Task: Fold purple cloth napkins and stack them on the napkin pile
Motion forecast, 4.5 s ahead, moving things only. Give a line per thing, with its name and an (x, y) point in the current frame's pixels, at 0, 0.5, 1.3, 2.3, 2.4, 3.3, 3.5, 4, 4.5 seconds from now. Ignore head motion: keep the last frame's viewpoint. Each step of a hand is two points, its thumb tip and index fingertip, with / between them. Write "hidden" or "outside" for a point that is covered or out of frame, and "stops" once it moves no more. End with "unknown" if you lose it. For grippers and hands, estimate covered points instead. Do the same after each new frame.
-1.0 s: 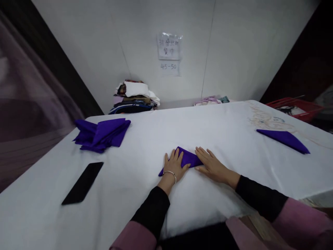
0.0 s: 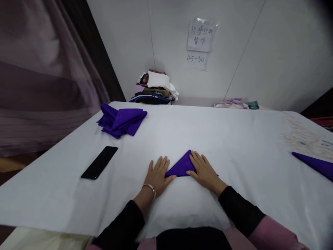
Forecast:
left hand: (174, 174)/(170, 160) (168, 177)/(170, 173) (167, 175)/(170, 174) (190, 152)/(189, 154) (190, 152)/(189, 154) (191, 149)/(192, 149) (190, 150)/(190, 152) (192, 151)/(192, 150) (189, 147)/(190, 147)
right hand: (188, 172)/(189, 155) (188, 172)/(189, 155) (188, 172)/(189, 155) (187, 173)/(188, 155) (189, 172)/(189, 154) (195, 159)/(194, 150) (195, 159)/(194, 150) (195, 159)/(194, 151) (199, 159)/(198, 150)

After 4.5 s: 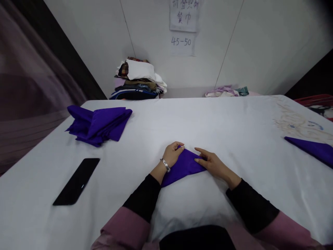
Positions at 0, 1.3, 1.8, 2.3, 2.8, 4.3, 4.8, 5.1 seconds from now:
left hand: (184, 148)/(185, 146) (192, 173)/(191, 154) (178, 192)/(169, 169) (194, 179)/(184, 158) (194, 180)/(184, 159) (192, 180)/(184, 159) (193, 179)/(183, 160) (206, 170)/(194, 151)
right hand: (196, 160)/(194, 149) (186, 176)/(184, 154) (184, 177)/(182, 156) (184, 178)/(182, 157) (199, 181)/(196, 160) (188, 174)/(185, 154) (200, 177)/(197, 157) (200, 177)/(197, 156)

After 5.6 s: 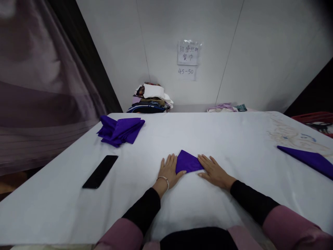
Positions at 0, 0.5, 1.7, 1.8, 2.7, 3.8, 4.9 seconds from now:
purple cloth napkin: (187, 162) (189, 163) (184, 164) (185, 163) (183, 163) (183, 161) (180, 161)
left hand: (185, 171)/(177, 156) (186, 161)/(181, 157) (181, 162)/(184, 157) (180, 161)/(183, 156) (181, 169)/(177, 155) (193, 180)/(192, 166) (195, 183)/(198, 178)

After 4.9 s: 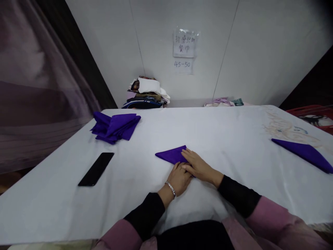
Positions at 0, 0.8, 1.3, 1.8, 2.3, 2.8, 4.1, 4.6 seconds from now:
purple cloth napkin: (178, 156) (178, 156) (178, 156) (179, 158) (179, 157) (182, 159) (201, 167) (209, 162)
left hand: (192, 177)/(195, 172) (196, 186)/(196, 171) (196, 186)/(195, 169) (194, 185)/(194, 170) (184, 171)/(189, 164) (183, 169)/(189, 166) (185, 179)/(193, 178) (190, 170)/(203, 170)
right hand: (183, 165)/(180, 153) (176, 159)/(176, 149) (192, 160)/(191, 154) (193, 170)/(193, 166) (192, 169)/(191, 160) (197, 158)/(194, 157) (201, 168)/(196, 163) (218, 158)/(209, 160)

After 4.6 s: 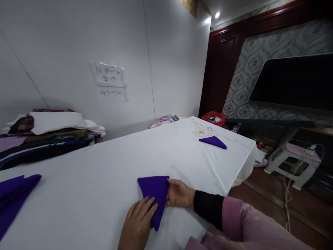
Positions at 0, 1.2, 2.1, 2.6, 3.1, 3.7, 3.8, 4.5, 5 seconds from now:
purple cloth napkin: (156, 196) (213, 149) stops
left hand: (144, 217)/(158, 205) (164, 213)/(167, 208) (166, 213)/(168, 207) unknown
right hand: (168, 181)/(161, 189) (215, 147)/(213, 148) (219, 145)/(219, 145) (216, 155)/(219, 150) (211, 157)/(214, 151) (178, 182)/(176, 167) (166, 200)/(162, 181) outside/(106, 247) outside/(110, 248)

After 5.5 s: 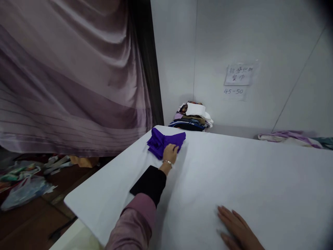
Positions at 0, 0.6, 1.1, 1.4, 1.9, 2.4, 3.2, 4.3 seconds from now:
purple cloth napkin: (173, 142) (230, 210) (238, 212) (243, 213) (235, 215) (236, 210) (265, 207) (288, 222)
left hand: (177, 147)/(178, 148) outside/(235, 244) outside/(255, 243) (239, 235)/(235, 241) (230, 219)/(225, 232) (235, 235)/(229, 244) (216, 155)/(218, 153) (229, 196)/(233, 192)
right hand: (225, 237)/(217, 214) (243, 213)/(243, 191) (250, 210)/(249, 207) (258, 211)/(256, 215) (239, 244)/(245, 201) (258, 224)/(252, 201) outside outside

